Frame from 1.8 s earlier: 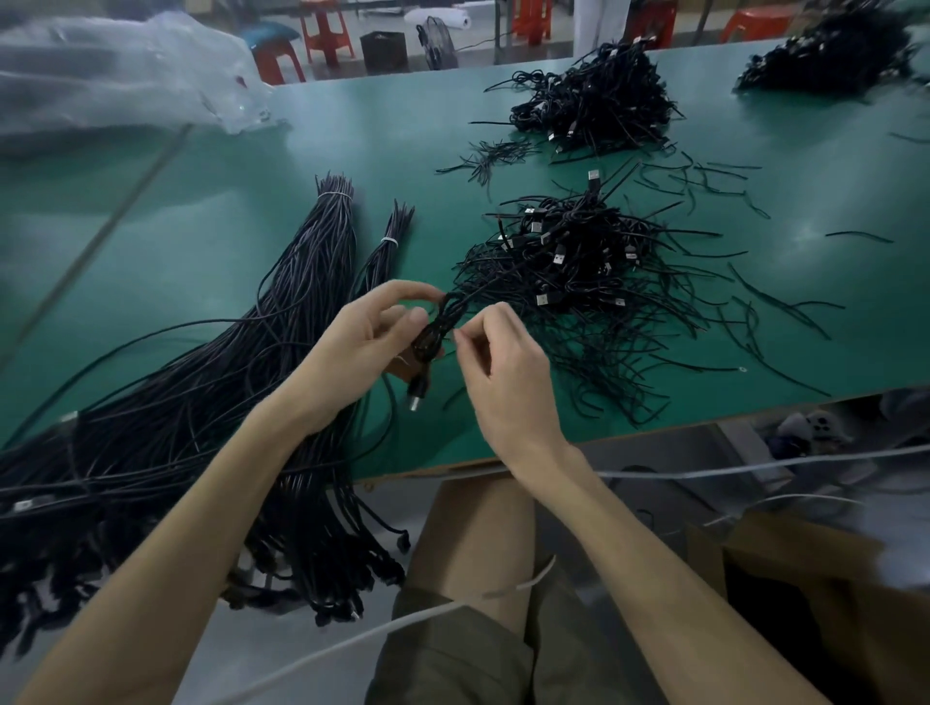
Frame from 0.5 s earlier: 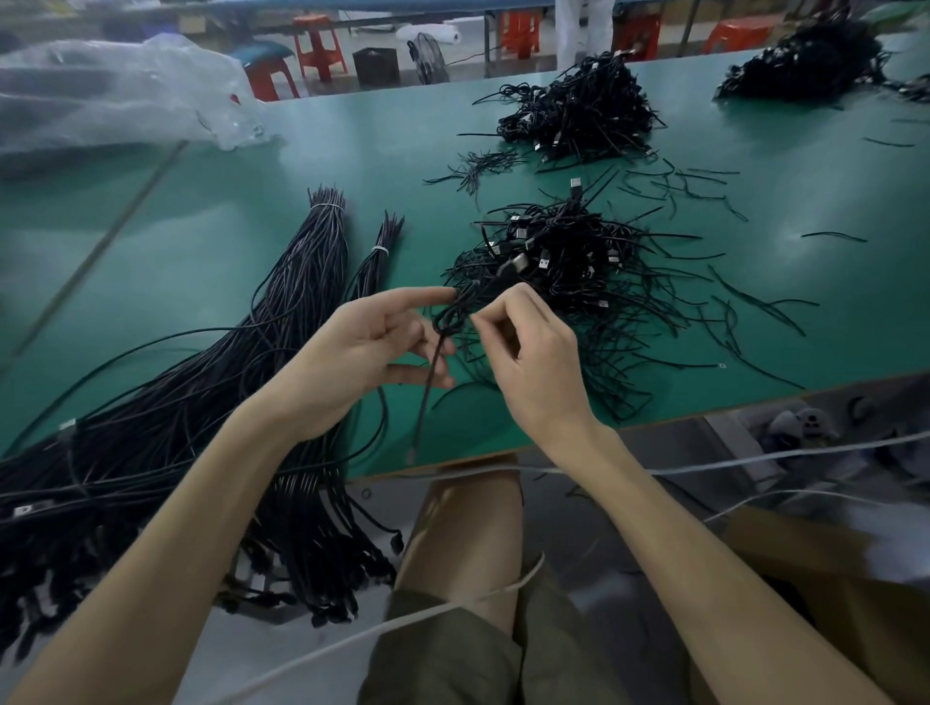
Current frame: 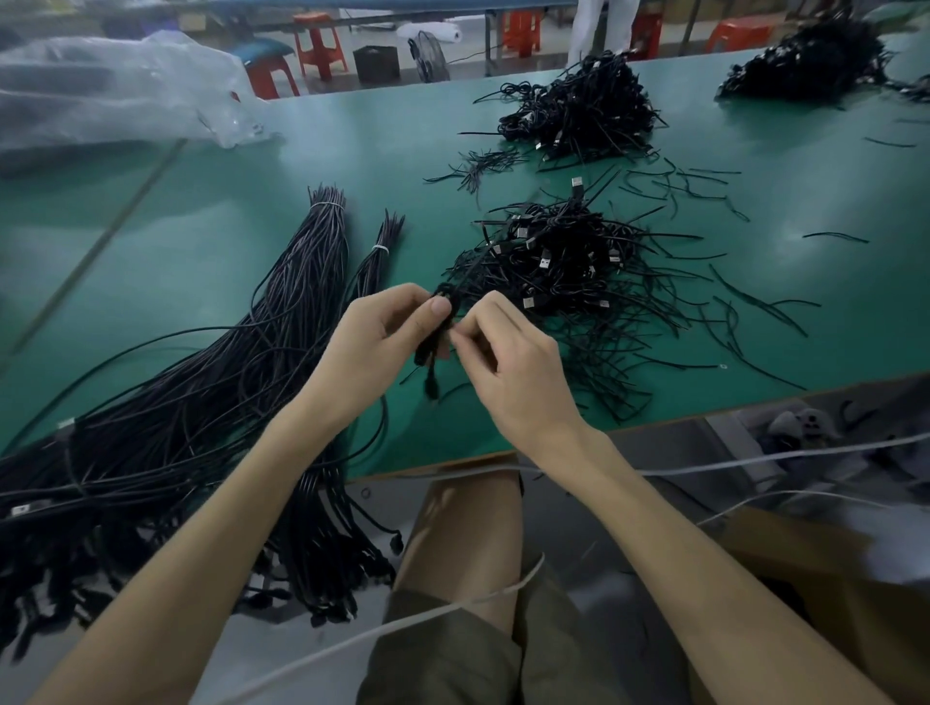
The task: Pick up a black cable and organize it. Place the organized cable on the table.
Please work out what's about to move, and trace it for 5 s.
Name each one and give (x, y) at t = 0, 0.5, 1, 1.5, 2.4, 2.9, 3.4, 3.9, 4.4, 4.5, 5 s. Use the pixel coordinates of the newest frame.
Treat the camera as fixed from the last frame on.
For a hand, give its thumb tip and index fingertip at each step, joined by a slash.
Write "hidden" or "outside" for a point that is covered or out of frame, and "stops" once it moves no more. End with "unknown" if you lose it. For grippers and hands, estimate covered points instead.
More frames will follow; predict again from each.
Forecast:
black USB cable: (434, 334) (447, 332) (528, 268) hidden hidden hidden hidden hidden hidden hidden hidden
black USB cable: hidden hidden hidden (365, 400) (394, 373) (481, 331) (459, 251) (473, 331) (429, 309) (422, 319) (451, 397)
left hand: (443, 304)/(443, 330) (422, 303)/(430, 329) (367, 344)/(341, 332) (363, 358)/(349, 332) (361, 356)/(355, 327) (384, 364)/(387, 344) (452, 279)/(438, 331) (456, 319)/(453, 356) (335, 246)/(376, 256) (335, 251)/(381, 255) (479, 421)/(476, 472)
right hand: (461, 326)/(474, 345) (473, 318)/(489, 334) (506, 280)/(523, 261) (378, 389)/(388, 375) (407, 336)/(435, 360) (534, 272)/(542, 300) (498, 276)/(491, 290) (507, 305)/(493, 329) (499, 351)/(490, 376) (487, 371)/(480, 395) (498, 319)/(541, 376)

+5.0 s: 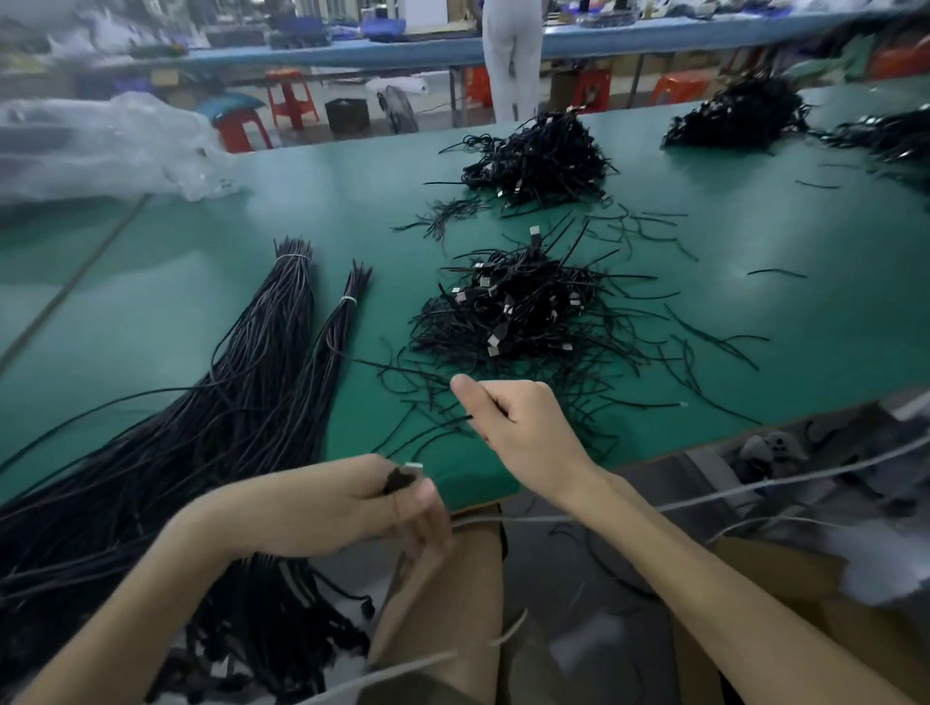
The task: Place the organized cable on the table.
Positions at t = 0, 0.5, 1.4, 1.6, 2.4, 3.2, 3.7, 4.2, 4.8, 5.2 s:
black USB cable: (414, 458) (358, 398) (347, 408) (351, 406) (351, 416) (315, 374) (311, 381) (365, 412) (363, 414) (368, 400)
left hand: (442, 484)/(443, 535) (369, 357)/(449, 355) (396, 415)/(410, 405) (381, 392)/(414, 359) (384, 403)/(418, 442) (300, 321)/(354, 298) (320, 325)/(341, 331) (366, 347)/(368, 402) (378, 381)/(433, 405) (394, 388)/(450, 404)
right hand: (459, 375)/(505, 431) (380, 390)/(401, 451) (383, 368)/(427, 436) (384, 374)/(426, 444) (368, 351)/(407, 424) (357, 375)/(393, 431) (356, 400)/(371, 415) (353, 447)/(368, 407) (367, 450)/(357, 403) (377, 440)/(374, 397)

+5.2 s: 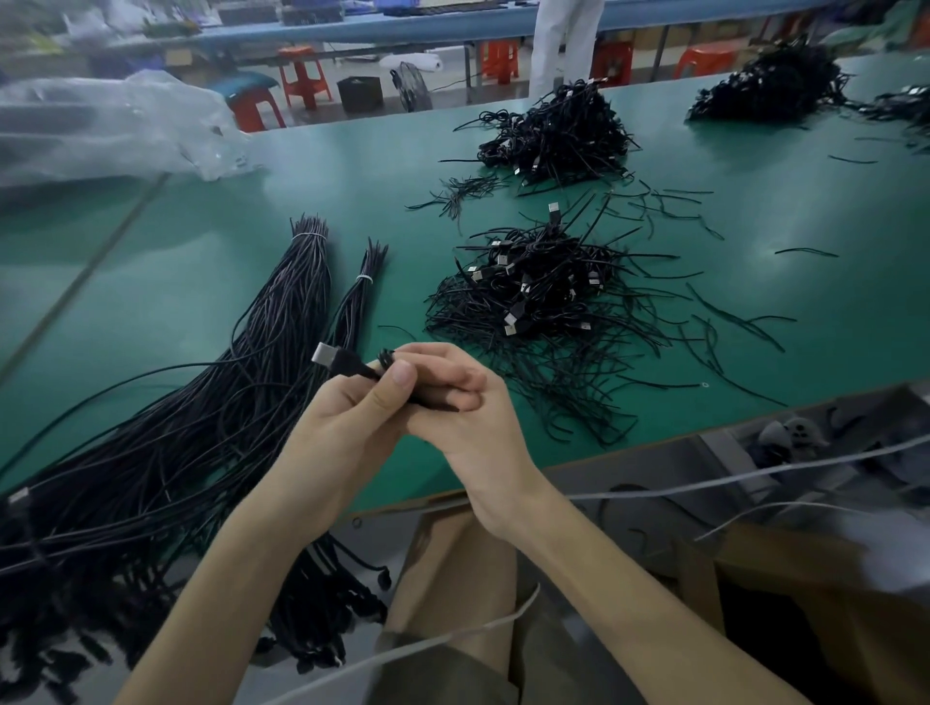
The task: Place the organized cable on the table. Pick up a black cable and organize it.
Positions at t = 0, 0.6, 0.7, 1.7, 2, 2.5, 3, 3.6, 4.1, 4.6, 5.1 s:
black USB cable: (385, 371) (392, 353) (383, 354) (430, 377) (417, 375) (401, 412) (423, 408) (357, 343) (364, 348) (376, 359) (385, 361)
black twist tie: hidden hidden hidden hidden hidden hidden hidden (436, 422) (446, 422) (402, 402) (383, 410)
left hand: (411, 358)/(467, 375) (424, 360)/(460, 381) (420, 362)/(449, 379) (464, 404)/(448, 391) (409, 377)/(398, 376) (413, 402)/(380, 426) (418, 394)/(416, 442) (337, 344)/(351, 384) (341, 351)/(356, 391) (356, 356)/(366, 396) (363, 358)/(379, 400)
right hand: (394, 411)/(391, 367) (385, 401)/(386, 360) (383, 405)/(385, 362) (432, 398)/(422, 381) (396, 411)/(407, 378) (453, 431)/(433, 440) (467, 408)/(442, 414) (426, 403)/(435, 389) (444, 406)/(452, 409) (390, 351)/(414, 357) (368, 351)/(401, 368)

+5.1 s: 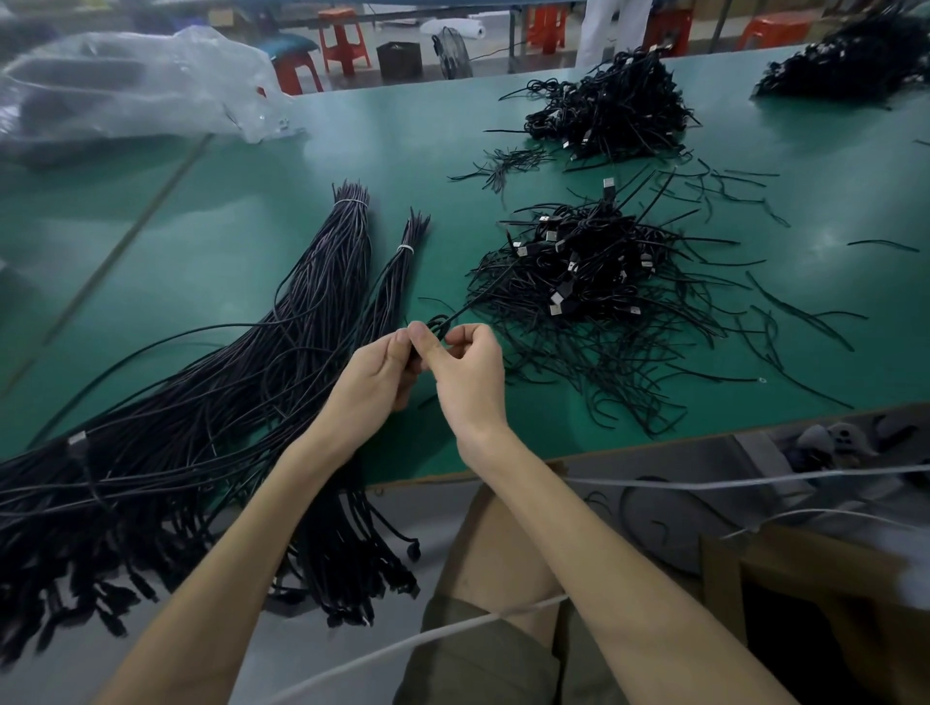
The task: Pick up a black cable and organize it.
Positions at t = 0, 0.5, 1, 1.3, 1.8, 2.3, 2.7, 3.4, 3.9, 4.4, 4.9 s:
black USB cable: (429, 331) (410, 323) (416, 329) (410, 328) (426, 352) (410, 343) (408, 346) (427, 336) (398, 342) (427, 364) (428, 344)
black twist tie: (424, 381) (419, 362) (413, 360) (403, 354) (404, 370) (399, 363) (401, 363) (419, 352) hidden hidden hidden
left hand: (406, 327)/(420, 370) (387, 320)/(396, 362) (391, 320)/(395, 369) (390, 318)/(387, 374) (407, 333)/(444, 341) (393, 328)/(386, 377) (391, 332)/(384, 380) (400, 326)/(402, 380) (379, 344)/(417, 288) (437, 353)/(434, 290) (427, 301)/(430, 356)
right hand: (412, 320)/(443, 339) (428, 348)/(428, 361) (422, 347)/(425, 368) (405, 353)/(420, 335) (400, 369)/(403, 345) (407, 362)/(417, 365) (407, 359)/(417, 367) (431, 349)/(439, 368) (428, 333)/(441, 347) (438, 365)/(453, 376) (451, 340)/(465, 365)

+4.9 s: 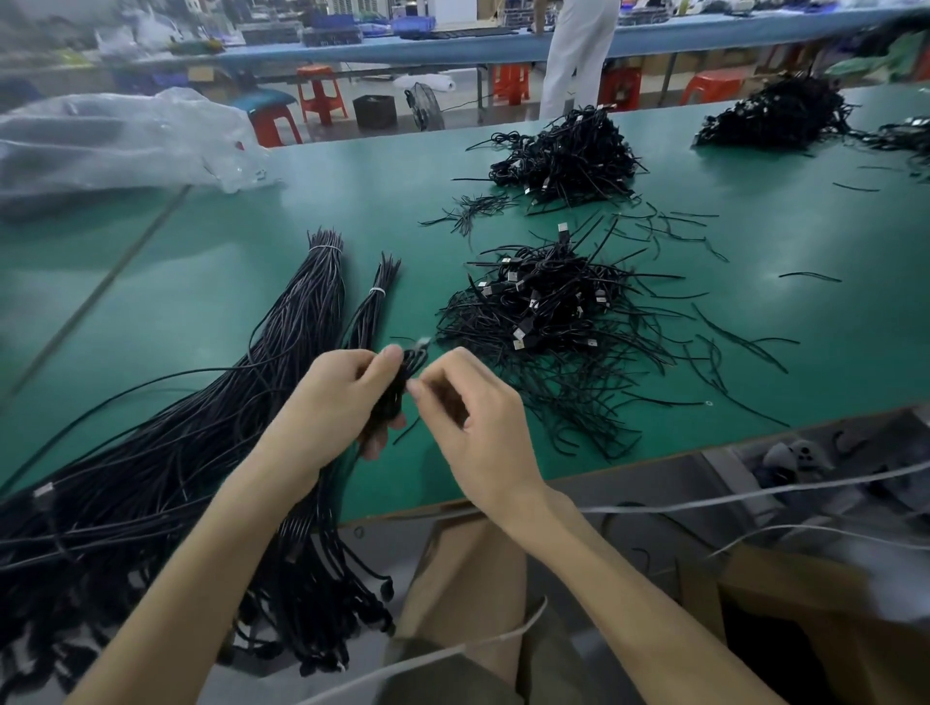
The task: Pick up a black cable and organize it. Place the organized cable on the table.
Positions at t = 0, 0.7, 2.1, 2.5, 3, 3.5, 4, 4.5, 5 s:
black USB cable: (397, 384) (396, 403) (405, 390) (419, 400) (414, 424) (428, 408) (542, 276) hidden hidden
black USB cable: hidden hidden hidden hidden hidden hidden hidden (353, 396) (420, 388)
left hand: (395, 344)/(399, 395) (407, 380)/(401, 409) (406, 374)/(408, 395) (409, 416)/(434, 378) (420, 389)/(390, 432) (432, 392)/(425, 422) (330, 409)/(304, 402) (371, 394)/(361, 401) (388, 425)/(378, 462)
right hand: (417, 380)/(431, 402) (421, 393)/(434, 414) (426, 382)/(438, 404) (444, 392)/(457, 409) (437, 388)/(441, 410) (421, 418)/(430, 411) (536, 274)/(546, 273) (486, 329)/(492, 267) (473, 358)/(462, 381)

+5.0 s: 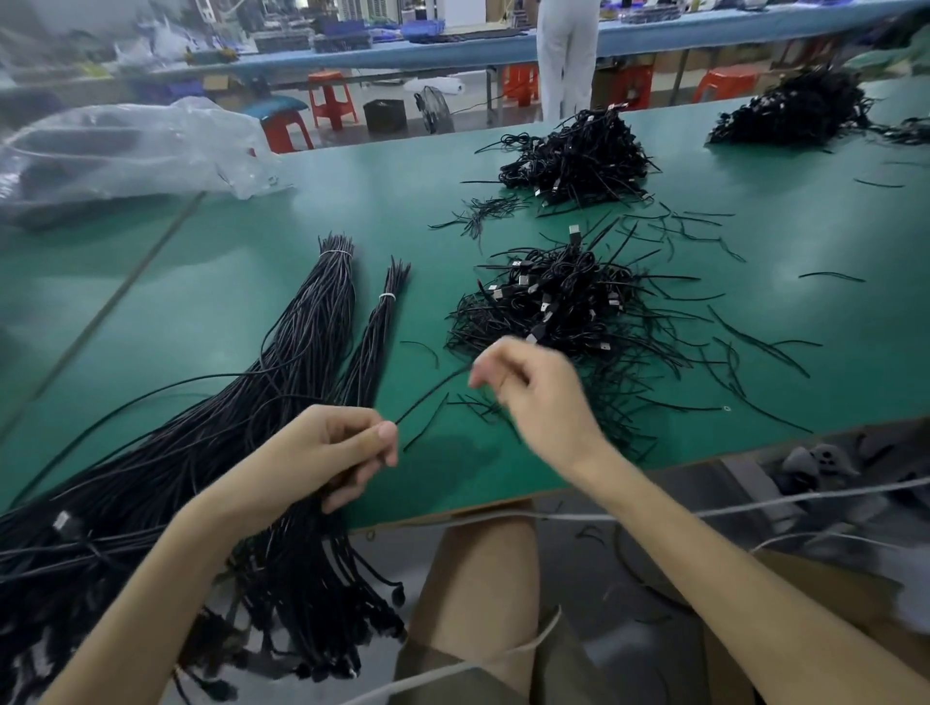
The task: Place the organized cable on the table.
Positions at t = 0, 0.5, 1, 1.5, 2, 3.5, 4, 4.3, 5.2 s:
black USB cable: (429, 392) (437, 320) (441, 373) (398, 389) (427, 415) (389, 371) (436, 392) (390, 376) (369, 392)
left hand: (397, 429)/(387, 467) (314, 363)/(332, 351) (432, 354)/(439, 383) (347, 334)/(387, 352) (468, 465)/(440, 501) (360, 317)/(425, 313) (464, 397)/(483, 445) (354, 333)/(426, 325) (372, 330)/(391, 373)
right hand: (482, 362)/(471, 385) (613, 319)/(586, 325) (467, 380)/(447, 359) (438, 424)/(442, 432) (442, 377)/(487, 413) (396, 348)/(450, 399) (434, 297)/(490, 349) (405, 338)/(444, 414) (368, 440)/(399, 338)

